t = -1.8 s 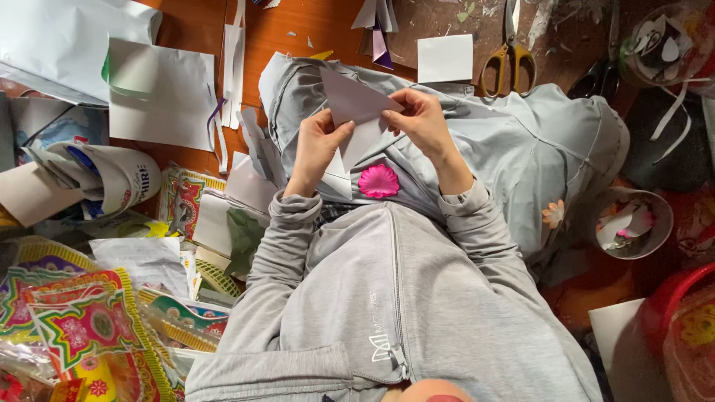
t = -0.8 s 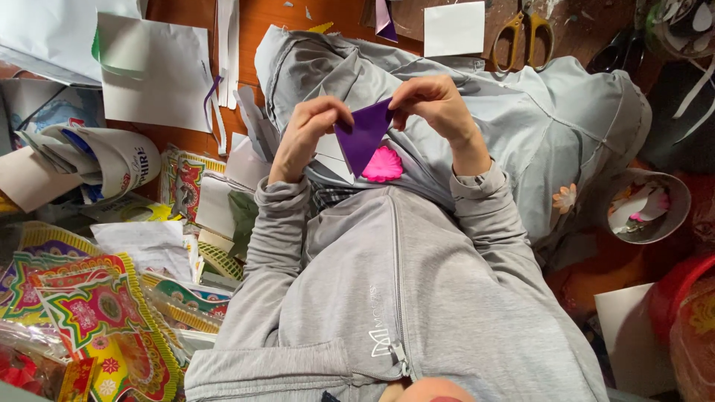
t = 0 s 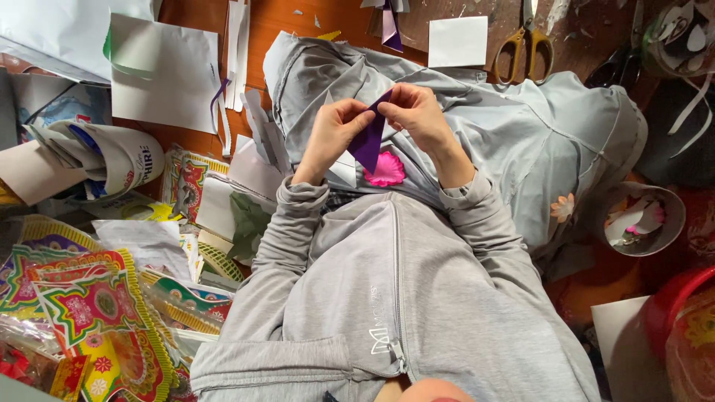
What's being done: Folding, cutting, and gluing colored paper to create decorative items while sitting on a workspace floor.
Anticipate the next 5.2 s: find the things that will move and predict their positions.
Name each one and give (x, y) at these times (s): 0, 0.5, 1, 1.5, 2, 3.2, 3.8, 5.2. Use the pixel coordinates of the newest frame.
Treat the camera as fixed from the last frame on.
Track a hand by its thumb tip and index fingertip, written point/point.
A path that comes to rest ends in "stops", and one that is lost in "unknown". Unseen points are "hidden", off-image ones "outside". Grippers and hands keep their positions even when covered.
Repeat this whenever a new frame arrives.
purple paper triangle with white back: (369, 136) (371, 139) (370, 140) (372, 129) (379, 115) (370, 137) (379, 119) (362, 150)
left hand: (371, 115)/(372, 115) (370, 112)/(374, 116) (370, 111)/(373, 114) (365, 108)/(373, 107) (357, 117)/(366, 93) (373, 105)/(376, 104) (351, 121)/(353, 115) (372, 138)/(382, 147)
right hand: (380, 105)/(383, 106) (384, 97)/(382, 97) (384, 94)/(383, 96) (386, 93)/(389, 98) (403, 79)/(407, 86) (393, 89)/(384, 97) (402, 84)/(404, 85) (391, 122)/(382, 119)

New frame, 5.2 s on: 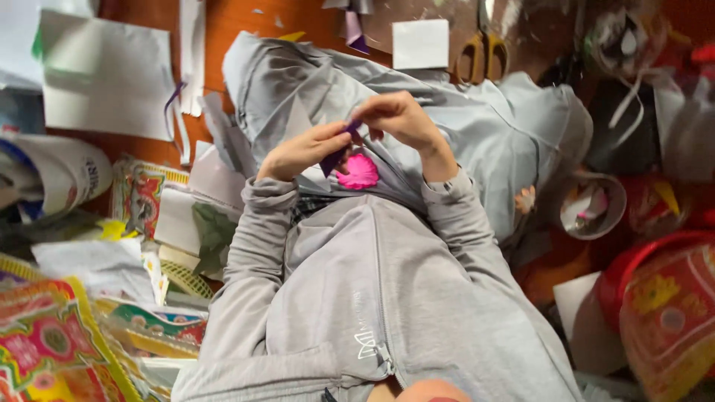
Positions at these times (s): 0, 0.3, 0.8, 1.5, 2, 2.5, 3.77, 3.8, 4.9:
purple paper triangle with white back: (338, 148) (356, 126) (364, 117) (363, 111) (374, 124) (356, 129) (388, 23) stops
purple paper triangle with white back: (298, 121) (298, 121) (298, 121) (298, 121) (298, 121) (298, 121) (329, 118) (329, 117) (329, 126)
left hand: (348, 136)/(357, 145) (359, 122)/(366, 129) (365, 122)/(366, 136) (360, 122)/(362, 126) (359, 130)/(359, 134) (342, 132)/(344, 135) (325, 116)/(320, 102) (327, 114)/(321, 100) (309, 105)/(316, 102)
right hand: (365, 120)/(356, 117) (370, 108)/(360, 95) (374, 98)/(368, 98) (361, 110)/(364, 116) (381, 89)/(387, 94) (398, 76)/(400, 79) (326, 139)/(346, 130) (324, 139)/(345, 131) (337, 117)/(335, 123)

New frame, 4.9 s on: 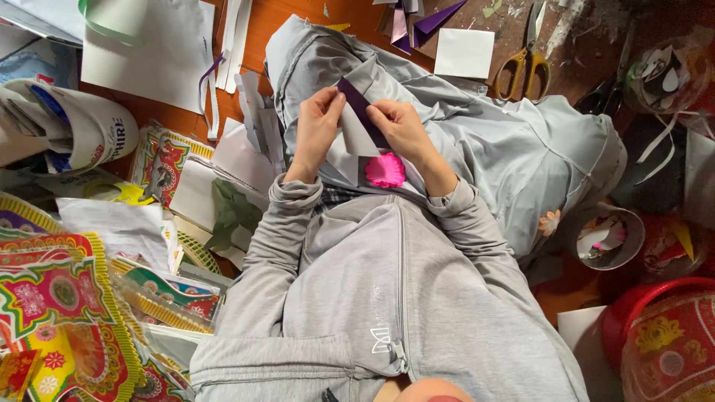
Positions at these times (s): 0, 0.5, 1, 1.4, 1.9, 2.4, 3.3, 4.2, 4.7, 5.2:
purple paper triangle with white back: (360, 118) (371, 113) (385, 117) (355, 104) (355, 153) (378, 126) (393, 118) (391, 126) (381, 124) (405, 29)
left hand: (342, 95)/(349, 93) (354, 102)/(349, 88) (357, 119)/(358, 117) (348, 109)/(351, 99) (352, 156)/(369, 132) (381, 121)/(386, 124) (393, 122)/(388, 136) (380, 126)/(381, 126) (374, 118)/(377, 100) (331, 105)/(330, 99)
right hand: (368, 111)/(365, 117) (381, 101)/(380, 110) (403, 87)/(404, 89) (393, 94)/(391, 88) (383, 133)/(377, 136) (391, 111)/(385, 95) (402, 99)/(406, 109) (405, 92)/(414, 106) (396, 96)/(399, 99) (399, 51)/(408, 52)

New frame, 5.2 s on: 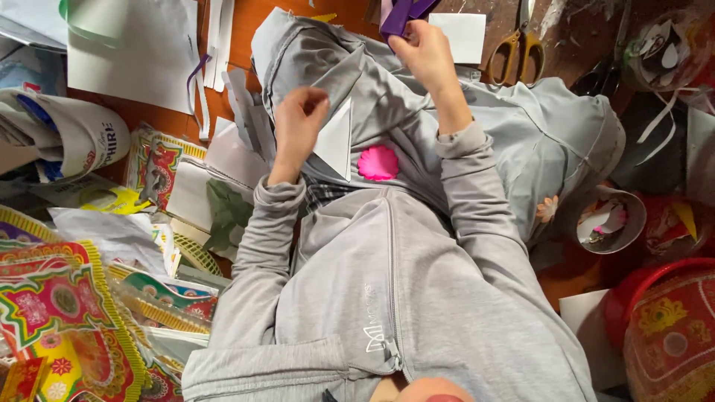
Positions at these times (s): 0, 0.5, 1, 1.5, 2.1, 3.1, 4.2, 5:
purple paper triangle with white back: (335, 142) (330, 150) (311, 172) (311, 162) (308, 138) (306, 145) (318, 154) (345, 159)
left hand: (325, 99)/(323, 93) (340, 114)/(333, 111) (332, 113)/(328, 110) (321, 104)/(316, 103) (323, 102)/(326, 102) (329, 114)/(339, 105) (320, 121)/(332, 110) (353, 126)/(355, 128)
right hand: (392, 42)/(401, 42) (348, 121)/(354, 129) (339, 119)/(343, 124) (332, 132)/(337, 136) (342, 118)/(338, 115) (360, 108)/(358, 103) (390, 99)/(386, 93) (383, 117)/(371, 117)

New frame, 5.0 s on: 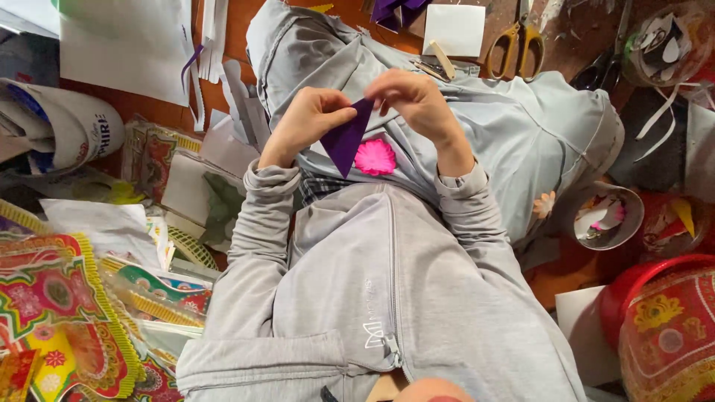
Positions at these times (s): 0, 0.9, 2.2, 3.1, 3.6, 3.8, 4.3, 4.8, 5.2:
purple paper triangle with white back: (347, 136) (359, 132) (372, 104) (372, 104) (365, 118) (357, 119) (365, 115) (346, 97) (344, 123)
left hand: (352, 114)/(354, 116) (360, 103)/(361, 100) (350, 107)/(358, 80) (373, 89)/(370, 73) (369, 87)/(373, 90) (364, 91)/(368, 93) (343, 109)/(346, 114) (339, 101)/(348, 96) (329, 136)/(345, 123)
right hand: (383, 104)/(372, 103) (369, 85)/(367, 88) (401, 62)/(397, 65) (392, 64)/(391, 64) (392, 66)/(394, 66) (399, 61)/(398, 62) (388, 77)/(391, 81) (377, 90)/(375, 84) (382, 99)/(372, 99)

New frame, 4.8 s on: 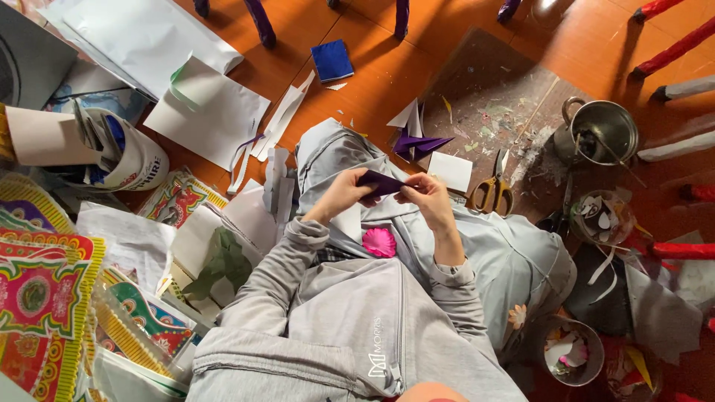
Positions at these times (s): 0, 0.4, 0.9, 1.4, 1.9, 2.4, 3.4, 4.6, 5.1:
purple paper triangle with white back: (381, 184) (377, 201) (382, 197) (391, 191) (394, 190) (389, 191) (404, 195) (384, 166) (379, 159)
left hand: (376, 185)/(383, 184) (365, 205)/(380, 199) (385, 198)/(388, 206) (391, 198)/(393, 204) (393, 196)/(393, 206) (389, 195)/(390, 194) (382, 194)/(384, 195) (376, 173)/(380, 169) (377, 171)/(381, 157)
right hand: (405, 185)/(404, 182) (409, 192)/(402, 189) (402, 188)/(398, 167) (405, 176)/(400, 175) (409, 175)/(405, 175) (391, 183)/(392, 188) (428, 169)/(428, 174) (385, 195)/(383, 187) (393, 189)/(391, 181)

